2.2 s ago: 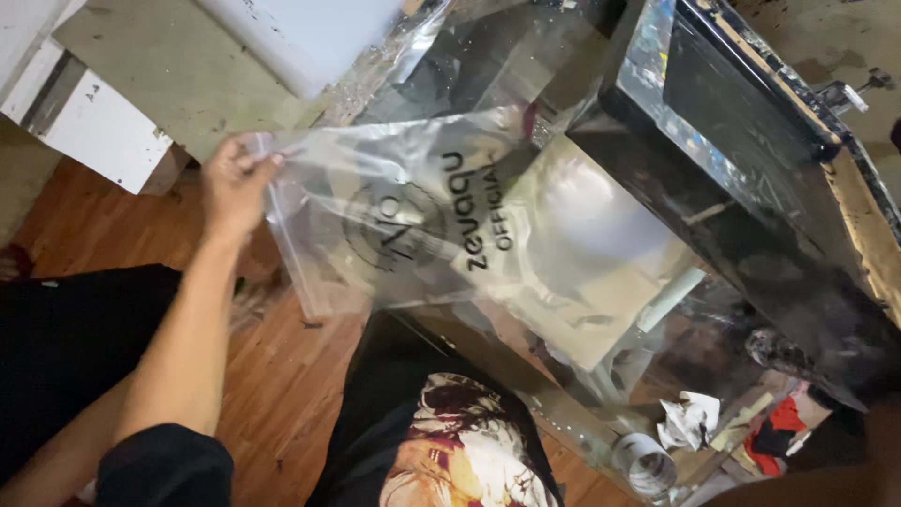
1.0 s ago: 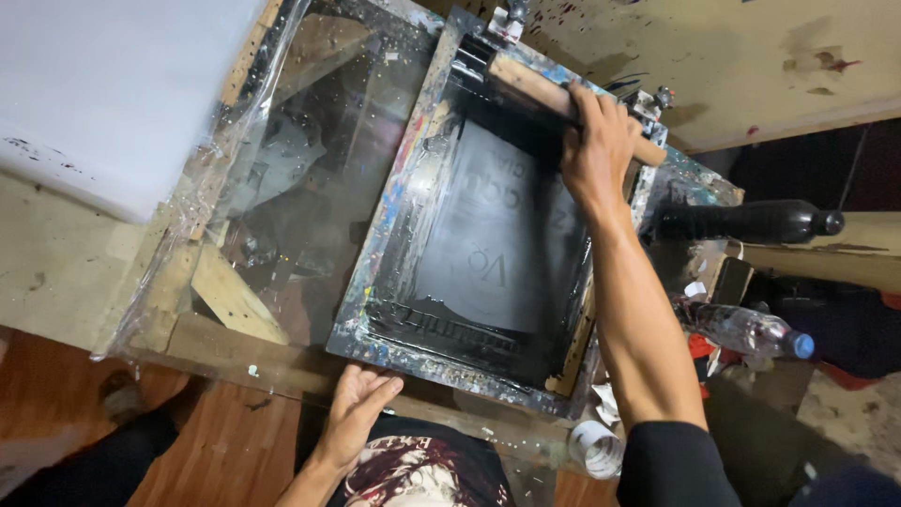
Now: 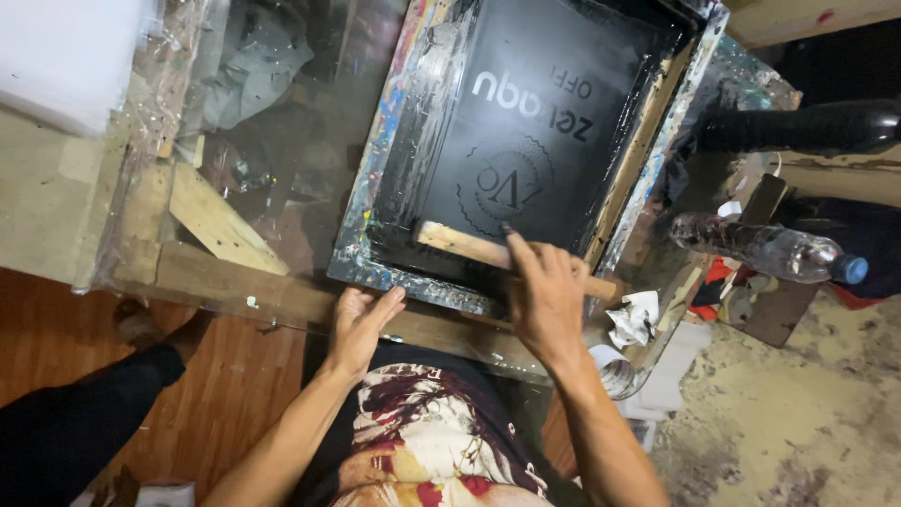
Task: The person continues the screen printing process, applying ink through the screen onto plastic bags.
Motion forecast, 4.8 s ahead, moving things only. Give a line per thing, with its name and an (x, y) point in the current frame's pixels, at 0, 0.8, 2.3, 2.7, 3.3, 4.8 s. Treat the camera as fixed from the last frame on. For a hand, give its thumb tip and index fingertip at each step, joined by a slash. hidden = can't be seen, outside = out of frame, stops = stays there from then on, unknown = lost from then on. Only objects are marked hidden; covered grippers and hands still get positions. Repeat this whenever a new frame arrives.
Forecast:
paint-stained screen printing frame: (528, 127) (527, 131) hidden (694, 137) (626, 137) (525, 138)
wooden squeegee: (510, 259) (553, 119) hidden outside outside outside
clear printed plastic bag: (502, 204) (502, 204) (502, 204) (504, 216) (265, 181) hidden
left hand: (400, 294)/(389, 279) (403, 304)/(400, 307) (401, 248)/(400, 237) (407, 255)/(417, 245) (122, 246)/(120, 228) (399, 313)/(370, 315)
right hand: (515, 280)/(514, 234) (550, 157)/(560, 91) unknown

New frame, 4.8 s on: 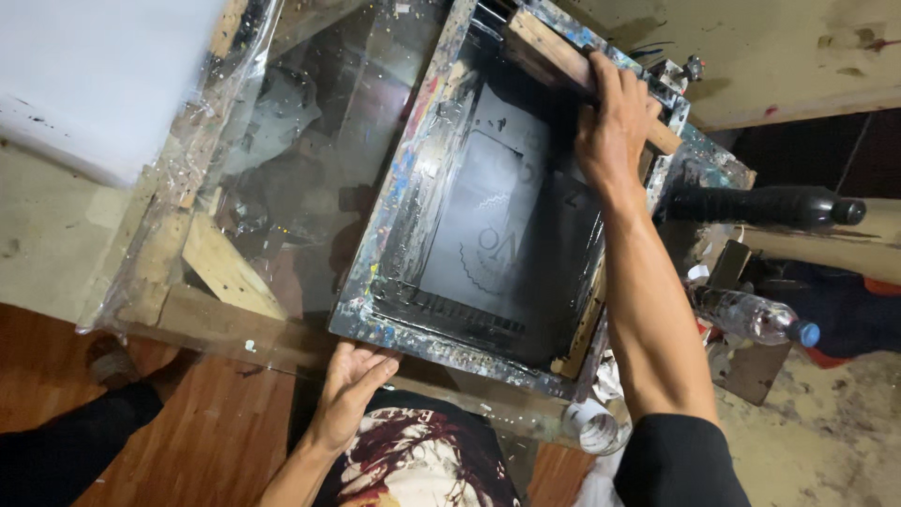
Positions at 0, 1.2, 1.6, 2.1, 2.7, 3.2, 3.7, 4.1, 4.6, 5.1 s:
paint-stained screen printing frame: (514, 204) (518, 192) (517, 184) (506, 196) (538, 202) (662, 181) (694, 182) (710, 191) (675, 251) (560, 214)
wooden squeegee: (588, 82) (500, 312) (494, 292) (568, 114) (588, 348) outside outside outside outside (607, 348)
clear printed plastic bag: (484, 338) (484, 338) (484, 338) (484, 338) (484, 338) (484, 338) (529, 280) (533, 273) (359, 256) (206, 319)
left hand: (391, 362)/(362, 363) (386, 335)/(375, 321) (390, 335)/(386, 337) (389, 337)/(381, 356) (424, 410)/(416, 370) (401, 322)/(372, 278) (416, 322)/(415, 315) (417, 327)/(417, 312) (200, 317)/(185, 310) (432, 407)/(405, 355)
right hand: (586, 117)/(594, 59) (508, 331)/(505, 289) (496, 314)/(497, 273) (553, 149)/(580, 85) (632, 354)/(649, 326) outside outside outside outside (643, 383)/(665, 362)

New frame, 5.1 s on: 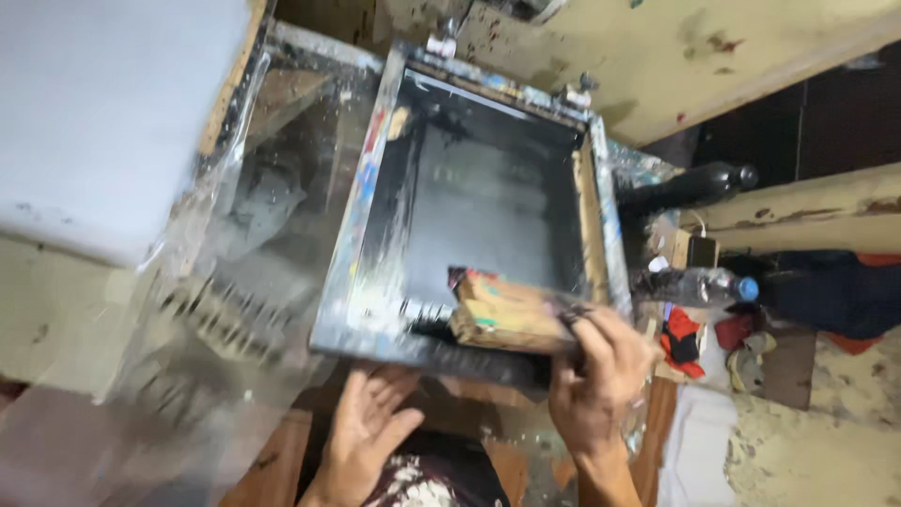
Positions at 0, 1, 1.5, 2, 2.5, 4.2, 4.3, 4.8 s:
paint-stained screen printing frame: (479, 218) (462, 234) (481, 226) (475, 226) (475, 222) hidden (523, 190) (512, 213)
wooden squeegee: (532, 314) (510, 136) (482, 329) (471, 320) (494, 202) hidden (706, 156) (691, 177)
clear printed plastic bag: (458, 300) (458, 300) (458, 300) (458, 300) (458, 300) (458, 300) (449, 294) (296, 294)
left hand: (410, 416)/(382, 376) (391, 390)/(369, 396) (386, 385)/(374, 376) (390, 375)/(379, 369) (393, 369)/(394, 376) (374, 331)/(374, 323) (360, 330)/(359, 319) (175, 366)/(123, 364)
right hand: (570, 339)/(578, 314) (512, 156)/(508, 127) (487, 336)/(478, 314) (473, 342)/(467, 305) (502, 229)/(492, 188) unknown

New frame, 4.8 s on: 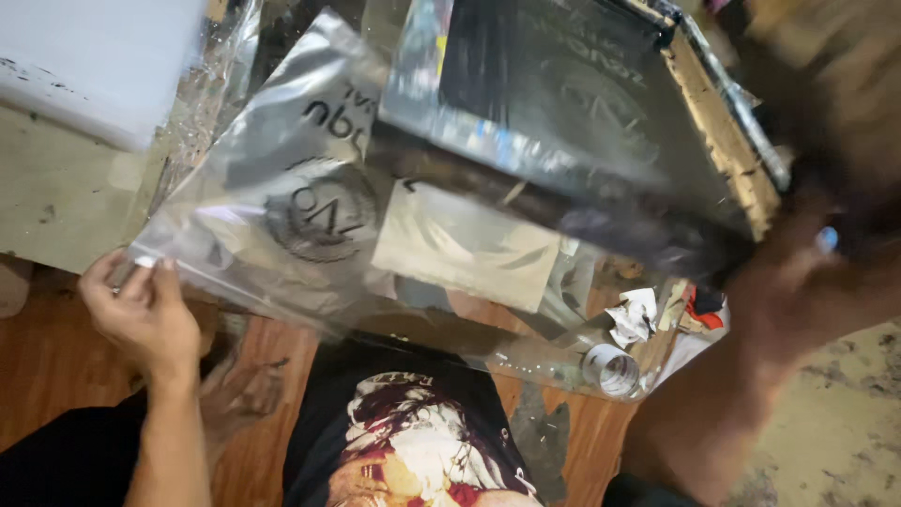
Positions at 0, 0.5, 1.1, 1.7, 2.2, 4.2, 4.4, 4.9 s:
paint-stained screen printing frame: (577, 113) (508, 139) (498, 150) (508, 151) (511, 143) (598, 83) (599, 86) (600, 91)
wooden squeegee: (838, 70) (561, 210) (548, 48) (506, 248) (501, 235) (838, 47) stops
clear printed plastic bag: (310, 197) (242, 246) hidden hidden hidden hidden hidden hidden
clear printed plastic bag: (472, 242) (472, 242) (472, 242) (472, 242) (472, 242) (472, 242) (472, 242) (482, 208)
left hand: (181, 262)/(123, 253) (413, 326)/(381, 312) (407, 319)/(378, 314) (393, 303)/(379, 291) (397, 291)/(386, 286) (398, 243)/(397, 232) (409, 241)/(405, 229) (400, 239)/(398, 234)
right hand: (825, 166)/(863, 154) (592, 236)/(603, 205) (557, 82)/(550, 40) (512, 267)/(505, 230) (501, 254)/(505, 210) (866, 127)/(851, 126) (863, 135)/(831, 167) (862, 140)/(832, 167)

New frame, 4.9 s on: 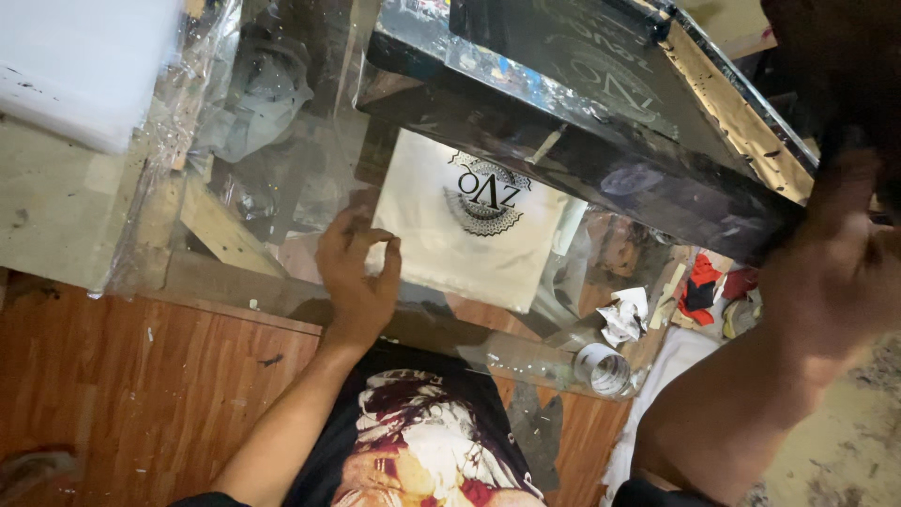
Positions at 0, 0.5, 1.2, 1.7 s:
paint-stained screen printing frame: (598, 92) (598, 95) (532, 145) (510, 145)
wooden squeegee: (845, 56) (845, 82) (705, 198) (507, 275)
clear printed plastic bag: (476, 211) (475, 210) (251, 188) (239, 171)
left hand: (392, 241)/(390, 236) (391, 239)/(383, 235) (166, 298)/(64, 294) (398, 342)/(365, 300)
right hand: (867, 149)/(834, 175) (860, 150)/(830, 174) (718, 246)/(748, 256) (527, 298)/(519, 264)

